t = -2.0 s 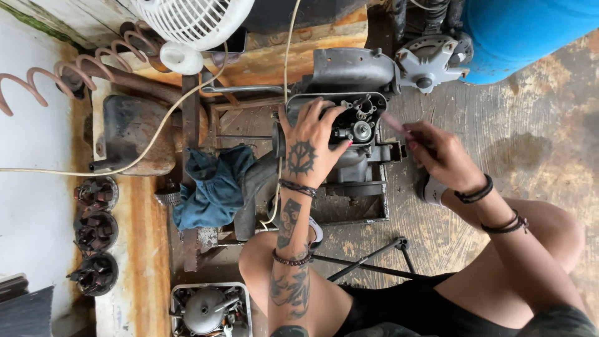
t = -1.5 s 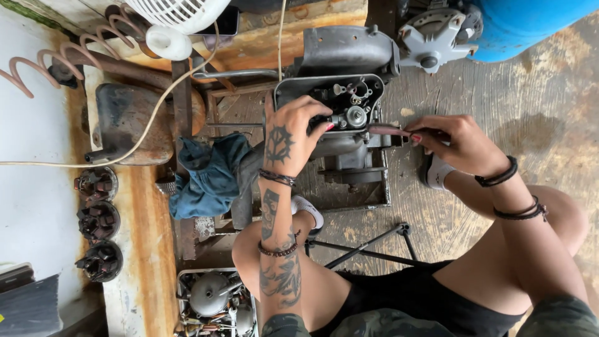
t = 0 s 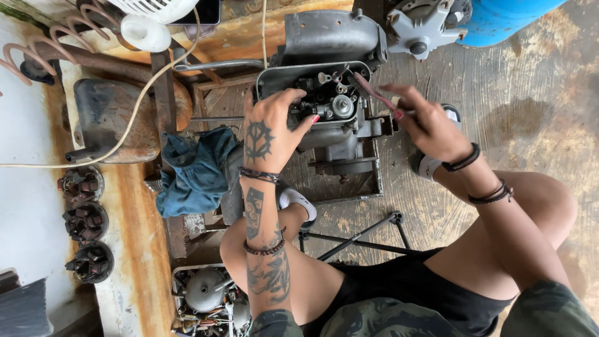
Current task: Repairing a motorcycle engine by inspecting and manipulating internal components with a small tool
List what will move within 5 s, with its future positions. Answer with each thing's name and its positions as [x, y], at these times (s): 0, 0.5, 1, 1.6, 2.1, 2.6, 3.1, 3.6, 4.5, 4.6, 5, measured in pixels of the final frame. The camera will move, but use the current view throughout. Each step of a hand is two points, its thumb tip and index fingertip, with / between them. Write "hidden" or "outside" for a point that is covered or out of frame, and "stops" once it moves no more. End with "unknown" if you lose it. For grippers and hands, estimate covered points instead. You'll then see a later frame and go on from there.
small reddish cleaning brush: [386, 102] [374, 124] [373, 126] [378, 131] [388, 126] [373, 120] [376, 123] [419, 98] [405, 107] stops
left hand: [313, 117]/[304, 95] [305, 132]/[304, 99] [302, 131]/[303, 99] [298, 131]/[303, 100] [297, 131]/[304, 100] [298, 130]/[303, 99] [299, 130]/[304, 100] [300, 131]/[303, 96] [317, 135]/[302, 81] [316, 135]/[301, 80] [315, 131]/[299, 102]
right hand: [398, 119]/[383, 91] [384, 143]/[371, 113] [381, 147]/[369, 120] [389, 150]/[371, 123] [402, 134]/[384, 127] [391, 119]/[377, 122] [395, 125]/[387, 126] [434, 107]/[422, 93] [420, 113]/[407, 103] stops

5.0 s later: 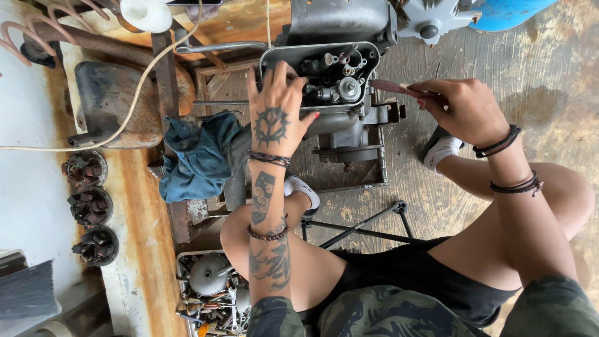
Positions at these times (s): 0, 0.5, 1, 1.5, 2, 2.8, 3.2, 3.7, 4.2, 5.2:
small reddish cleaning brush: [410, 92] [407, 95] [405, 101] [359, 120] [367, 114] [366, 115] [362, 117] [369, 111] [357, 113] [340, 118]
left hand: [318, 115]/[302, 85] [317, 115]/[301, 87] [320, 112]/[314, 84] [303, 92]/[273, 56] [306, 96]/[259, 41] [303, 96]/[261, 46] [304, 98]/[263, 47] [303, 99]/[262, 47] [303, 99]/[262, 48] [286, 89]/[261, 51]
right hand: [425, 98]/[412, 88] [424, 102]/[410, 90] [420, 109]/[417, 99] [366, 125]/[367, 124] [372, 119]/[367, 111] [373, 117]/[379, 117] [369, 114]/[384, 121] [374, 113]/[392, 119] [362, 115]/[382, 120] [343, 122]/[367, 123]

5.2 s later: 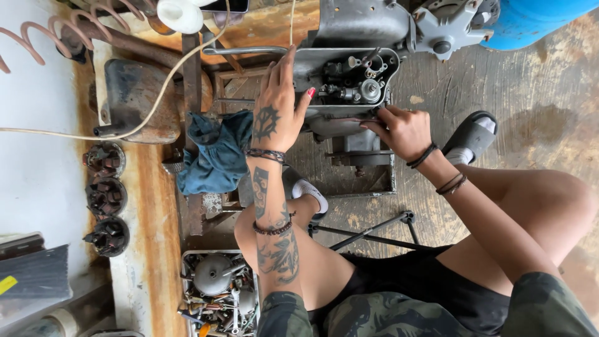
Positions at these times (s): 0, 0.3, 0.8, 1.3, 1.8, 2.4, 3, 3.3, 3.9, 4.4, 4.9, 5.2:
small reddish cleaning brush: [359, 120] [358, 120] [346, 122] [357, 117] [424, 97] [408, 103] [384, 125] [381, 133] [378, 135] [373, 141] [382, 133] [377, 148]
right hand: [363, 123]/[386, 126] [358, 122]/[384, 127] [350, 125]/[373, 131] [360, 122]/[382, 129] [426, 92]/[445, 103] [413, 113]/[407, 91] [385, 132]/[383, 118] [381, 145]/[381, 131] [377, 150]/[380, 134] [371, 157]/[376, 141] [383, 147]/[384, 130] [381, 153]/[379, 142]

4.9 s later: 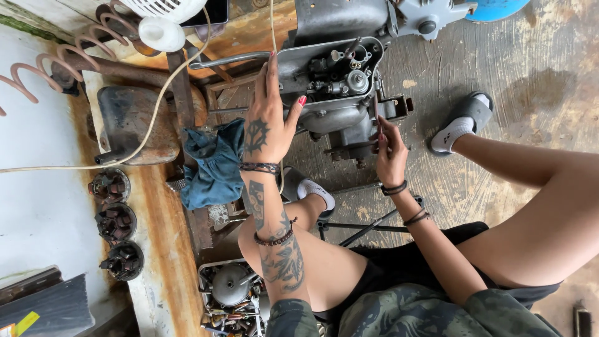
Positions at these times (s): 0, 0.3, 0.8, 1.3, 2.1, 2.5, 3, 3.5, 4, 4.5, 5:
small reddish cleaning brush: [379, 122] [376, 137] [364, 122] [370, 119] [375, 126] [376, 127] [373, 127] [376, 126] [375, 131] [370, 129] [361, 134]
right hand: [382, 136]/[380, 118] [381, 142]/[377, 131] [378, 125]/[365, 119] [384, 125]/[370, 120] [388, 127]/[374, 124] [387, 127]/[375, 124] [383, 127]/[371, 126] [383, 127]/[376, 126] [380, 133]/[375, 130] [376, 132]/[370, 130] [367, 134]/[361, 131]

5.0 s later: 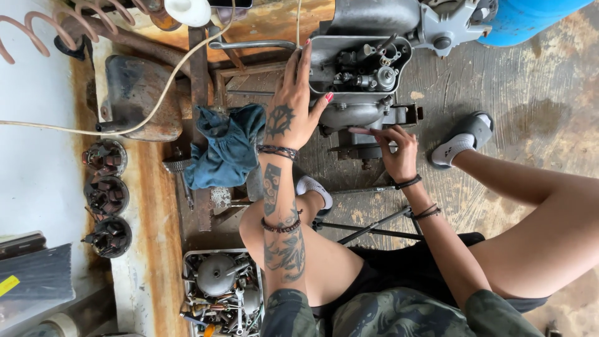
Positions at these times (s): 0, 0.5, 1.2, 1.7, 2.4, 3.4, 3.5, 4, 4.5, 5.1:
small reddish cleaning brush: [373, 133] [368, 134] [342, 142] [341, 140] [346, 142] [393, 129] [393, 130] [384, 128] [385, 131] [380, 135]
right hand: [379, 134]/[374, 130] [371, 135]/[367, 133] [350, 148]/[350, 147] [344, 145]/[342, 141] [352, 149]/[352, 148] [397, 137]/[398, 140] [399, 139]/[398, 135] [383, 142]/[381, 137] [384, 141]/[381, 136] [379, 140]/[370, 147]

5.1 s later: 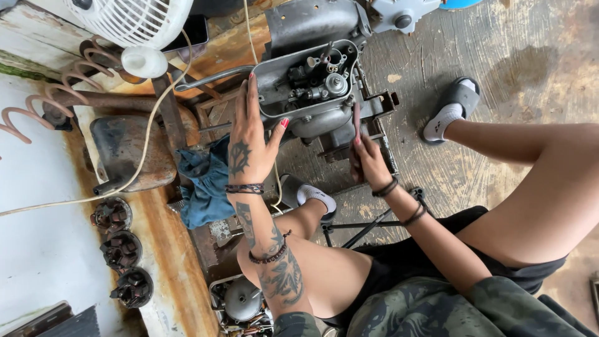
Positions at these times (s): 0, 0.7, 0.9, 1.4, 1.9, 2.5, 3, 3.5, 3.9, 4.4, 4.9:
small reddish cleaning brush: [358, 134] [374, 135] [357, 136] [352, 145] [349, 156] [381, 108] [374, 120] [372, 128] [357, 138] [353, 129] [343, 139]
right hand: [357, 139]/[350, 148] [378, 134]/[376, 122] [362, 142]/[359, 128] [353, 141]/[350, 130] [360, 157]/[353, 148] [381, 106]/[385, 103] [375, 121]/[380, 122] [374, 127]/[383, 124] [358, 134]/[370, 131] [366, 129]/[358, 126] [342, 135]/[353, 139]

